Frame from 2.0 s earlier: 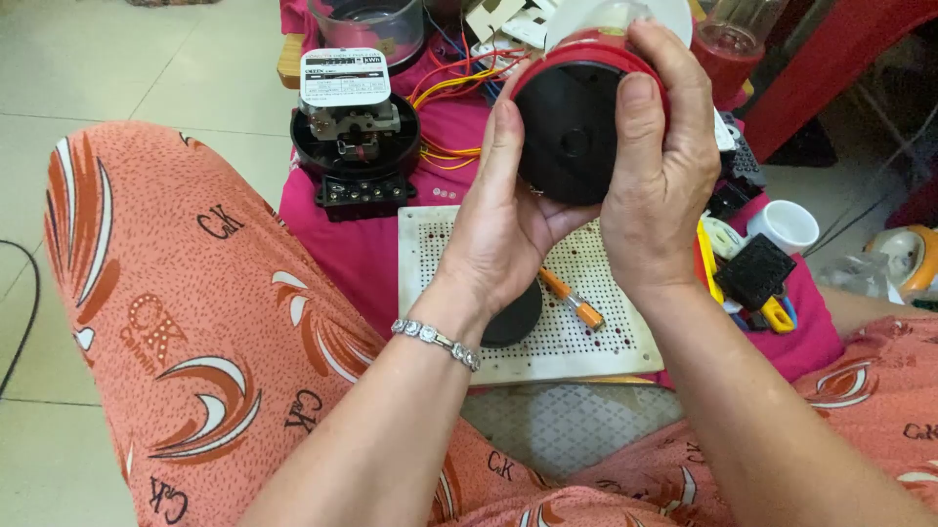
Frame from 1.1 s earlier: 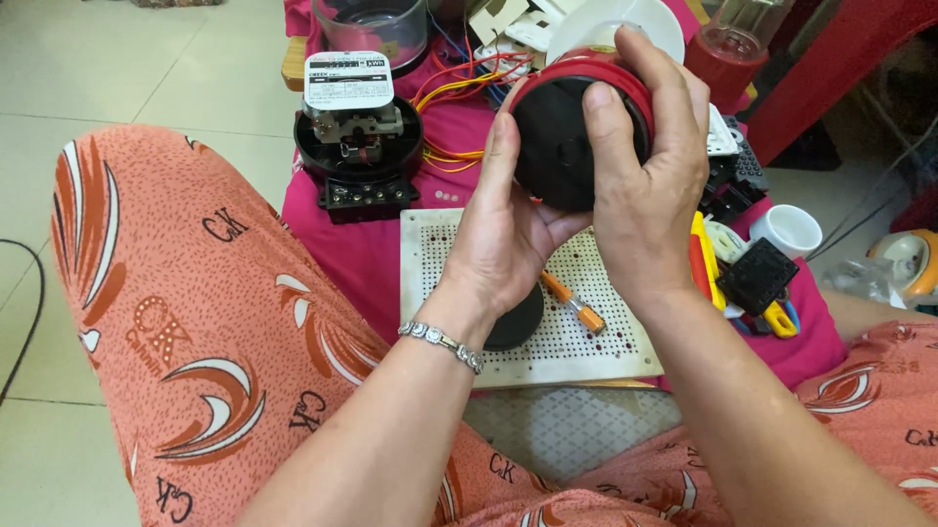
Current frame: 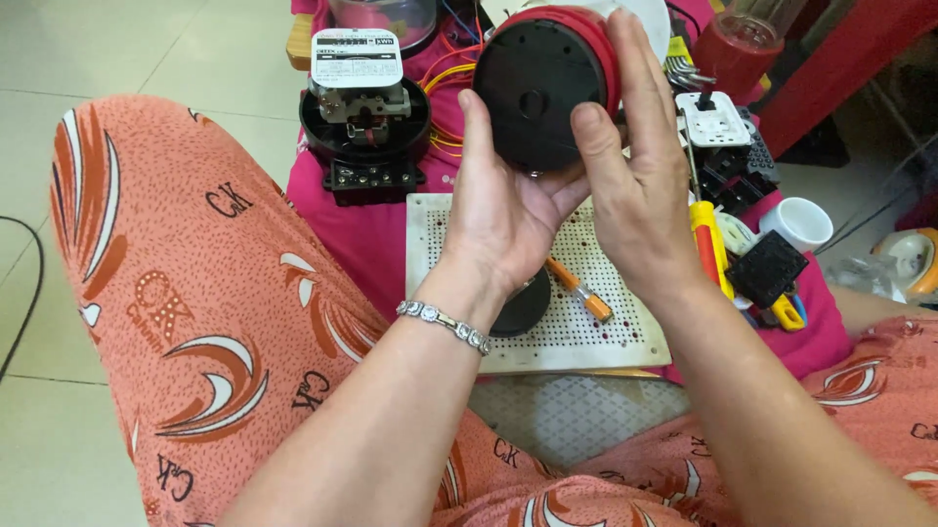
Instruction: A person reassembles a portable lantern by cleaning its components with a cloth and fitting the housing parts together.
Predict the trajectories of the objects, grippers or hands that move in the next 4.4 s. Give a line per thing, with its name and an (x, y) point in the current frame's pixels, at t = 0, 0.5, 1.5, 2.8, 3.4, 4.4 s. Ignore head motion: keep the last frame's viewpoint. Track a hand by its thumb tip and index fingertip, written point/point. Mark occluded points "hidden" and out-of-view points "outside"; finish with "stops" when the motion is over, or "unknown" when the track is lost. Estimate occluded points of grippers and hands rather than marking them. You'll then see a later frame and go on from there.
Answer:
red lantern body with clear globe and white top: (575, 44) (571, 52) (521, 90) (508, 103) (509, 104) (513, 111)
round black lantern base plate: (538, 97) (561, 78) (552, 128) (547, 126) (544, 123) (594, 120)
left hand: (462, 95)/(549, 79) (476, 77)/(574, 69) (468, 97)/(545, 97) (450, 96)/(539, 94) (444, 98)/(534, 93) (440, 78)/(536, 92)
right hand: (581, 111)/(617, 28) (627, 86)/(637, 16) (618, 104)/(622, 102) (610, 104)/(613, 89) (612, 107)/(622, 84) (639, 120)/(630, 99)

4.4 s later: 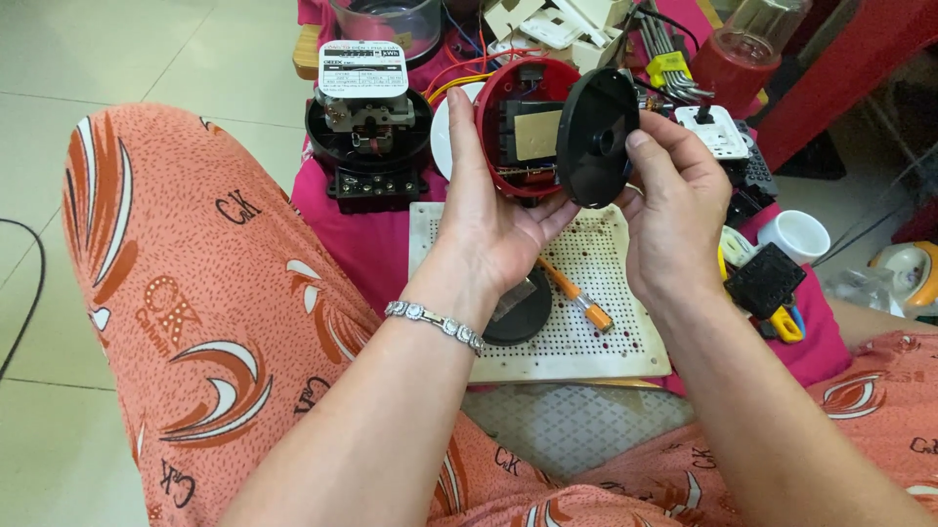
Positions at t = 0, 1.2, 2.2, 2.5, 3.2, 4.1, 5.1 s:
red lantern body with clear globe and white top: (520, 129) (527, 139) (521, 136) (519, 132) (523, 132) (517, 130) (555, 121)
round black lantern base plate: (598, 138) (645, 177) (625, 113) (684, 157) (681, 174) (545, 129) (603, 111)
left hand: (451, 97)/(542, 110) (462, 96)/(534, 118) (457, 99)/(528, 122) (454, 93)/(520, 115) (455, 93)/(520, 113) (461, 99)/(537, 105) (512, 86)/(578, 130)
right hand: (642, 140)/(633, 118) (656, 170)/(632, 165) (634, 127)/(617, 121) (637, 157)/(619, 137) (634, 172)/(617, 157) (608, 101)/(611, 91) (688, 77)/(639, 71)

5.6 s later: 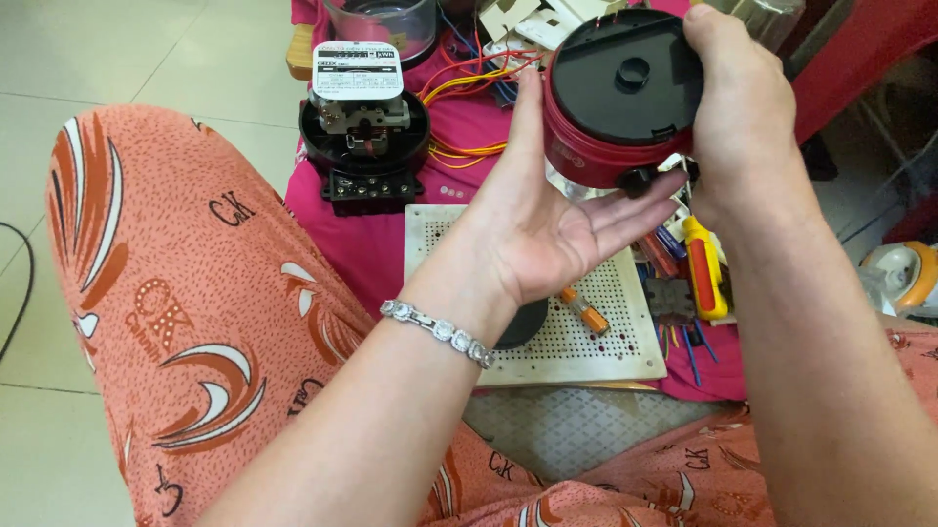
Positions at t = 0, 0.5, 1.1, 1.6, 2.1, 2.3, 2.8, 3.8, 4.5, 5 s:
red lantern body with clear globe and white top: (608, 139) (619, 119) (626, 71) (636, 73) (635, 92) (635, 97) (610, 115) (617, 133) (617, 114) (618, 117)
round black lantern base plate: (630, 76) (642, 53) (644, 24) (649, 22) (647, 43) (649, 47) (612, 32) (625, 53) (616, 35) (616, 43)
left hand: (524, 70)/(641, 132) (547, 29)/(621, 105) outside/(596, 2) outside outside/(611, 2) outside/(615, 3) (557, 15)/(583, 20) (562, 24)/(595, 30) (578, 11)/(583, 51) (577, 26)/(583, 51)
right hand: (715, 21)/(668, 38) outside/(674, 32) outside outside outside outside outside (668, 38)/outside (670, 11)/(614, 36) (662, 35)/(624, 51)

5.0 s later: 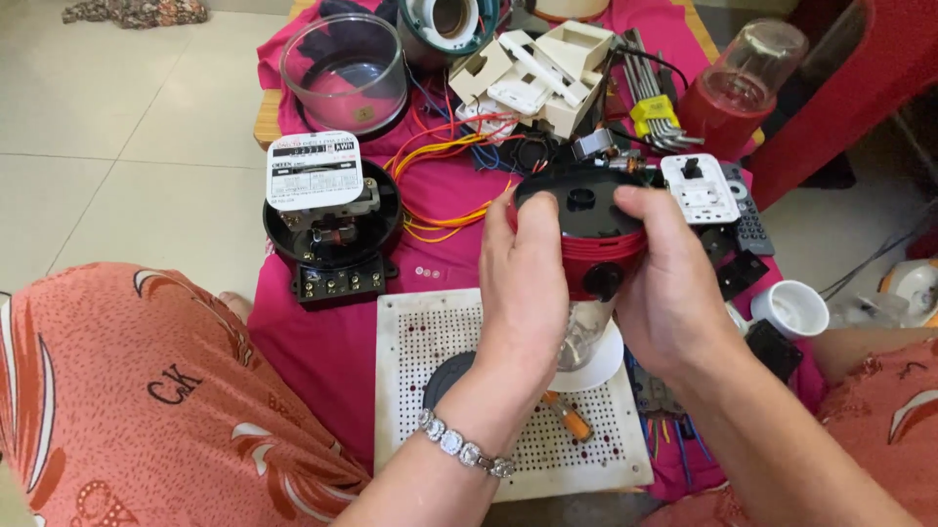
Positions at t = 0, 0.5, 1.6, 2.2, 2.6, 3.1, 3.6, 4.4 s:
red lantern body with clear globe and white top: (586, 281) (600, 202) (618, 150) (564, 164) (571, 191) (595, 241) (630, 264) (641, 227)
round black lantern base plate: (582, 202) (648, 185) (677, 218) (621, 249) (628, 243) (635, 217) (649, 204) (710, 187)
left hand: (535, 205)/(550, 198) (598, 193)/(573, 114) (530, 188)/(498, 148) (523, 148)/(557, 140) (515, 160)/(594, 161) (517, 204)/(634, 208) (541, 213)/(652, 233) (684, 225)/(646, 245)
right hand: (631, 195)/(593, 202) (741, 137)/(635, 125) (837, 166)/(699, 93) (676, 219)/(649, 131) (693, 181)/(654, 140) (684, 145)/(628, 129) (698, 137)/(644, 129) (738, 149)/(704, 118)

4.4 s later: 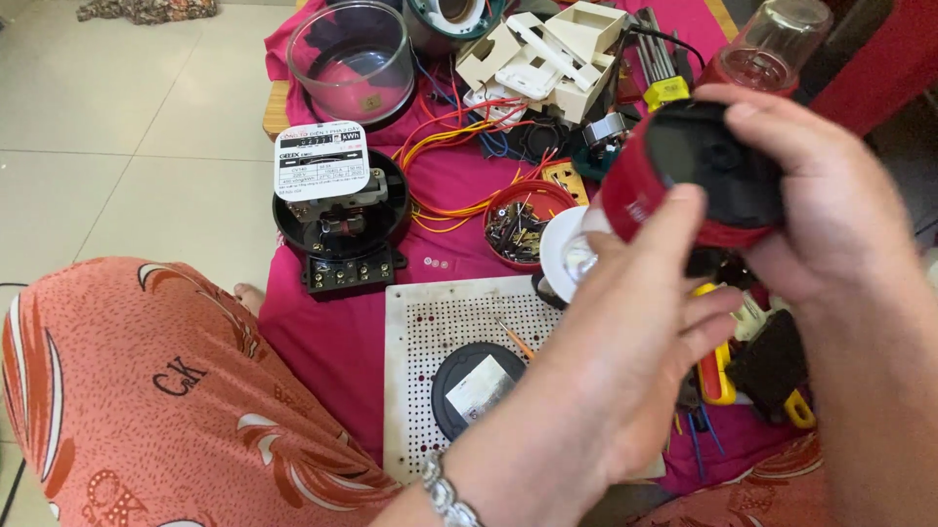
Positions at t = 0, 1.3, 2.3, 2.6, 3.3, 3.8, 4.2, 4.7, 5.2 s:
red lantern body with clear globe and white top: (645, 205) (601, 271) (601, 269) (603, 250) (599, 241) (601, 243) (601, 248) (608, 254) (610, 262)
round black lantern base plate: (715, 161) (632, 224) (624, 223) (620, 186) (612, 169) (615, 176) (615, 183) (627, 200) (632, 218)
left hand: (686, 194)/(650, 222) (580, 279)/(513, 250) (610, 265)/(560, 189) (603, 217)/(581, 161) (604, 187)/(590, 161) (603, 201)/(589, 161) (600, 209)/(576, 159) (577, 205)/(578, 157) (579, 201)/(581, 182)
right hand: (744, 120)/(709, 91) (660, 178)/(628, 152) (647, 175)/(618, 156) (646, 148)/(607, 129) (640, 160)/(614, 116) (645, 203)/(615, 156) (642, 212)/(607, 157) (669, 196)/(623, 174) (676, 212)/(629, 178)

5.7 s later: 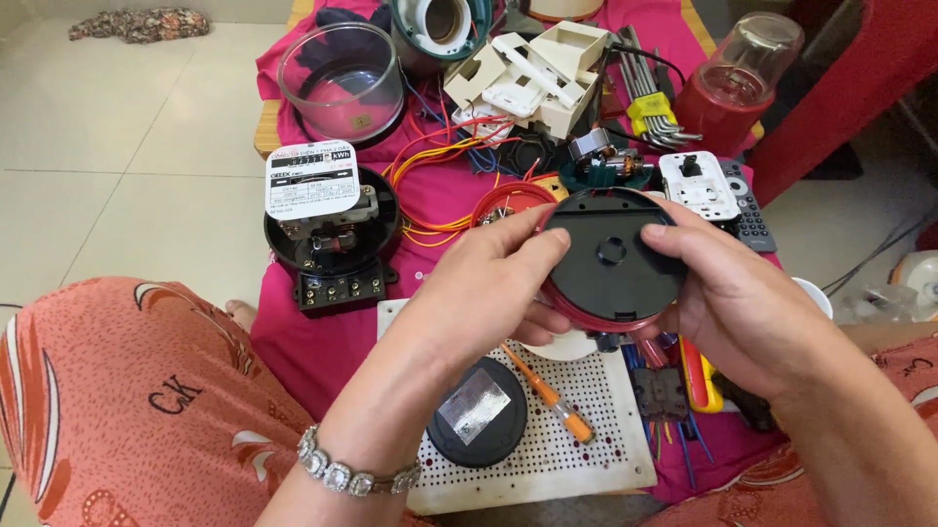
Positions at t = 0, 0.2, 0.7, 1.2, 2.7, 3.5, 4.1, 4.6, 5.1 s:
red lantern body with clear globe and white top: (598, 293) (622, 285) (637, 272) (634, 269) (609, 280) (593, 306) (607, 316) (596, 309) (587, 277)
round black lantern base plate: (611, 253) (654, 252) (679, 242) (675, 238) (627, 230) (608, 273) (616, 283) (600, 270) (609, 221)
left hand: (554, 242)/(562, 216) (591, 249)/(598, 210) (620, 256)/(605, 203) (620, 249)/(601, 203) (562, 226)/(570, 202) (566, 212)/(585, 205) (578, 222)/(592, 223) (552, 212)/(578, 207) (559, 173)/(576, 172)
right hand: (653, 231)/(604, 204) (696, 211)/(652, 217) (702, 200)/(661, 179) (702, 189)/(655, 175) (655, 186)/(634, 163) (628, 218)/(601, 202) (638, 226)/(604, 217) (657, 205)/(618, 191) (617, 277)/(628, 169)

